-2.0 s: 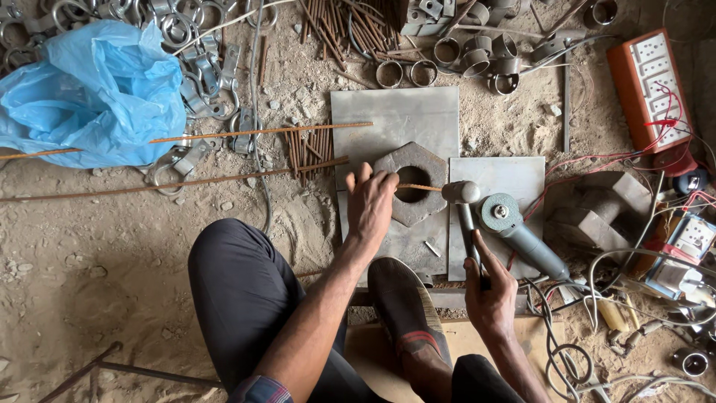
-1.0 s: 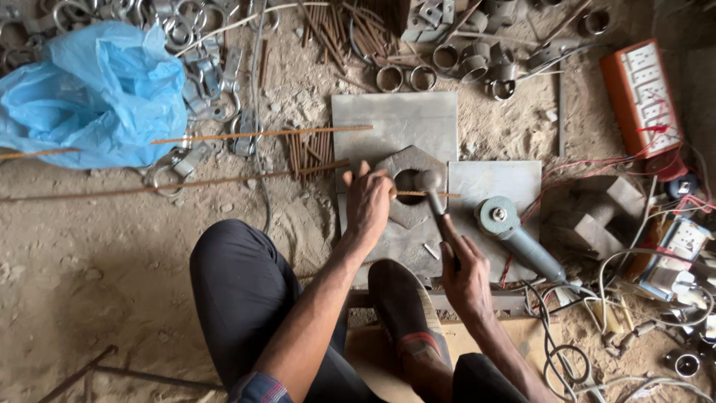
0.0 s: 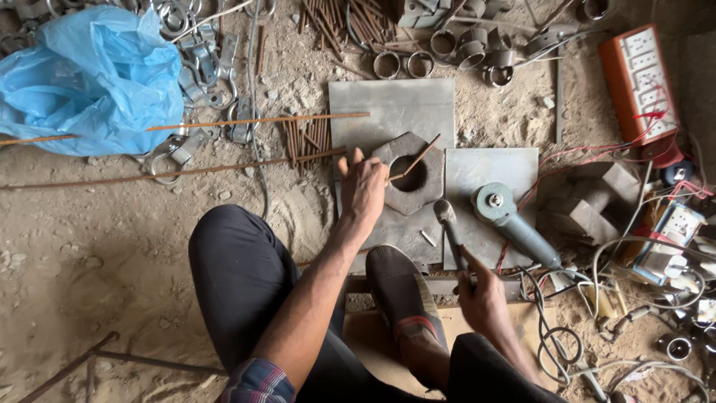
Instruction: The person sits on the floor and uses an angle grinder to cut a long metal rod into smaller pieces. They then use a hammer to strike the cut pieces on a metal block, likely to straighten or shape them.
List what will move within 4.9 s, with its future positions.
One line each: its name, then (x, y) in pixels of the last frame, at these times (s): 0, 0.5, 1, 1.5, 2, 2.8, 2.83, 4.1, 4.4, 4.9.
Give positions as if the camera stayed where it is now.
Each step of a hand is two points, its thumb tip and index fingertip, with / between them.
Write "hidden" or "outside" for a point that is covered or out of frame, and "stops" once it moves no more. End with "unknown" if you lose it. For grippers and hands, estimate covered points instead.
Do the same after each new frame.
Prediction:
ball-peen hammer: (455, 244) (448, 254) (453, 266) (454, 258) (463, 245) (445, 201) (444, 197) (416, 199) (407, 202) (442, 218)
short rusty rod: (407, 171) (403, 168) (403, 175) (405, 176) (392, 157) (394, 164) (395, 164) (396, 169) (403, 168) (400, 165)
left hand: (384, 170)/(382, 176) (370, 192)/(357, 196) (377, 191)/(372, 181) (382, 187)/(377, 183) (370, 175)/(367, 179) (372, 187)/(369, 185) (372, 187)/(369, 185) (374, 181)/(370, 184) (370, 179)/(371, 186) (366, 184)/(368, 190)
right hand: (462, 272)/(464, 241) (443, 283)/(457, 243) (453, 277)/(458, 250) (449, 282)/(465, 245) (457, 269)/(471, 234) (451, 235)/(459, 201) (451, 232)/(459, 200) (425, 224)/(429, 192) (424, 227)/(426, 195) (450, 243)/(461, 212)

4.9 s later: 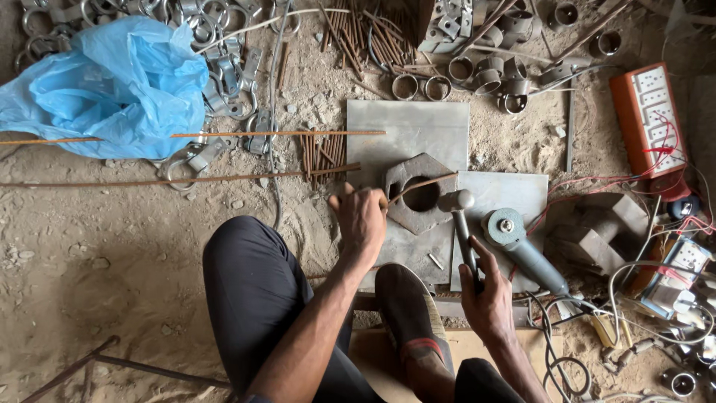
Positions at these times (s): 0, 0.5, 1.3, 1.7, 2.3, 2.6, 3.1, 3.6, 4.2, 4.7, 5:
ball-peen hammer: (464, 241) (462, 225) (457, 271) (434, 309) stops
short rusty rod: (416, 186) (415, 198) (414, 201) (417, 203) (402, 185) hidden hidden hidden hidden hidden hidden
medium-length rusty rod: hidden hidden (324, 280) (324, 280) (324, 280) (324, 280) (324, 280) (324, 280) (324, 280) (325, 282) (330, 266)
left hand: (382, 202)/(383, 207) (389, 213)/(385, 209) (387, 211)/(384, 204) (384, 211)/(385, 203) (386, 197)/(384, 189) (302, 169)/(296, 167) (298, 163)/(292, 159) (344, 219)/(339, 212) (314, 265)/(315, 264) (304, 243)/(304, 245) (296, 227)/(293, 234)
right hand: (463, 266)/(475, 236) (462, 254)/(472, 221) (465, 300)/(464, 270) (454, 258)/(457, 246) (418, 192)/(419, 186) (339, 172)/(342, 167) (332, 172)/(332, 165) (427, 280)/(423, 266) (461, 294)/(456, 279) (453, 303)/(448, 286) (456, 306)/(451, 288)

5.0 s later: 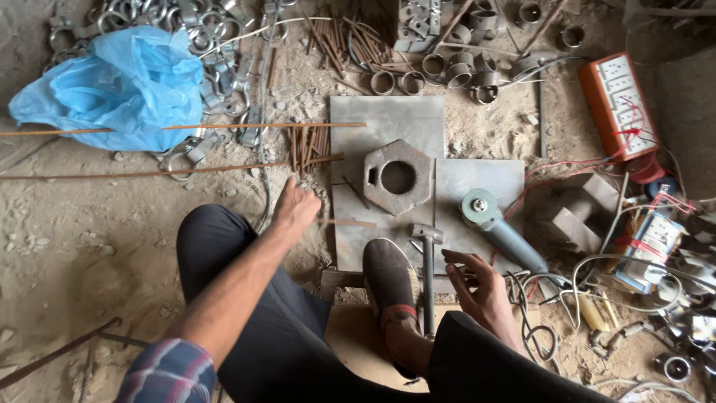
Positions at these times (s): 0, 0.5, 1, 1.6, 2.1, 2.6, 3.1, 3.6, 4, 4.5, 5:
medium-length rusty rod: (327, 221) (297, 148) (344, 105) (359, 148) (408, 171) (412, 172) (403, 176) stops
small dark rod piece: (356, 191) (356, 191) (356, 191) (356, 191) (356, 191) (356, 191) (356, 191) (356, 191) (350, 184) (354, 197) (330, 191)
left hand: (301, 210)/(299, 216) (279, 162)/(275, 160) (347, 150)/(352, 148) (360, 182)/(359, 179) (401, 192)/(400, 188) (401, 188)/(399, 185) (347, 180)/(345, 175) (347, 189)/(351, 191) (349, 183)/(339, 176) (358, 193)/(346, 185) (357, 191)/(350, 190)
right hand: (450, 268)/(446, 254) (449, 264)/(441, 252) (449, 260)/(442, 248) (463, 288)/(458, 273) (476, 309)/(470, 298) (473, 303)/(465, 292) (483, 258)/(480, 245) (443, 253)/(439, 240) (471, 279)/(467, 263) (463, 229)/(446, 220) (348, 295)/(347, 284)

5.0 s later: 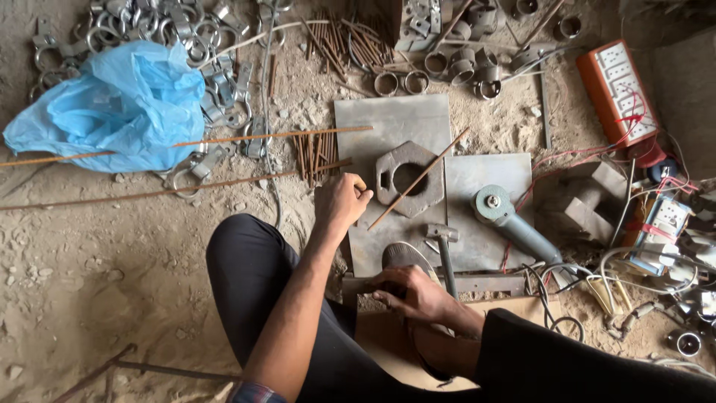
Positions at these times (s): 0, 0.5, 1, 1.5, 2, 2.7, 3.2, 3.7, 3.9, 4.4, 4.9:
small dark rod piece: (358, 195) (376, 188) stops
left hand: (373, 193)/(366, 192) (388, 190)/(382, 186) stops
right hand: (378, 299)/(374, 288) (380, 285)/(375, 280) (381, 284)/(374, 279) stops

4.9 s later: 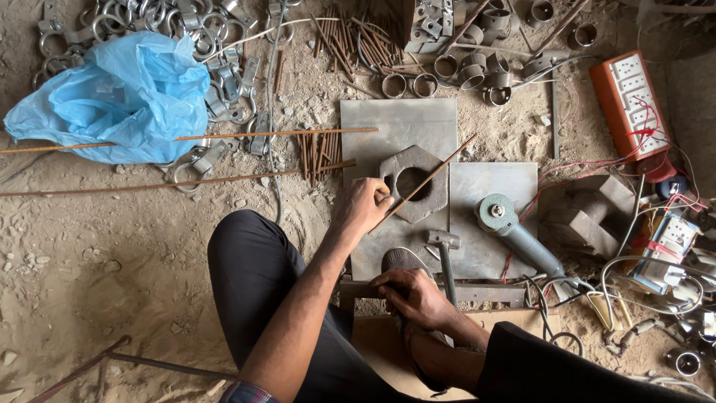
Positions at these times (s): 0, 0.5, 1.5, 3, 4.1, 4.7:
medium-length rusty rod: (423, 184) (423, 184) (423, 184) (423, 184) (436, 189) (442, 194)
angle grinder: (518, 235) (518, 235) (518, 235) (518, 235) (481, 188) (501, 196)
small grey metal sheet: (493, 221) (493, 221) (493, 221) (493, 179) (506, 155) (506, 155)
small dark rod piece: (381, 196) (381, 196) (375, 195) (357, 188) hidden hidden
left hand: (392, 199)/(386, 193) (390, 199)/(385, 194) (385, 197)/(382, 194) (369, 187)/(363, 183) (428, 212)/(419, 192) (432, 198)/(429, 196)
right hand: (382, 290)/(374, 287) (382, 290)/(374, 285) (428, 271)/(420, 260) (479, 129)/(479, 123) (507, 201)/(521, 183) (521, 213)/(534, 195)

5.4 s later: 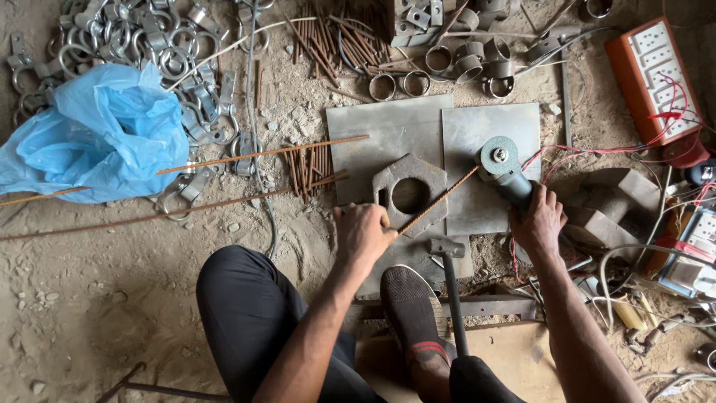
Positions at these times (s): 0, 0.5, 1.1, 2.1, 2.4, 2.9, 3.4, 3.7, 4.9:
medium-length rusty rod: (431, 207) (431, 208) (429, 209) (426, 202) (428, 203) (430, 202) (427, 200) (425, 204) (408, 221)
angle grinder: (512, 181) (516, 182) (512, 181) (514, 184) (516, 186) (532, 188) (660, 245) (627, 284) (508, 206)
left hand: (393, 232)/(384, 228) (397, 246)/(383, 234) (394, 246)/(381, 227) (384, 235)/(379, 234) (392, 236)/(376, 226) (379, 219)/(367, 213) (382, 212)/(372, 209) (381, 213)/(371, 208) (467, 257)/(462, 219)
right hand: (509, 211)/(537, 182) (511, 212)/(537, 184) (509, 214)/(537, 184) (507, 214)/(536, 186) (510, 216)/(536, 188) (527, 220)/(558, 199) (637, 284)/(683, 265) (609, 326)/(651, 309) (493, 258)/(527, 226)

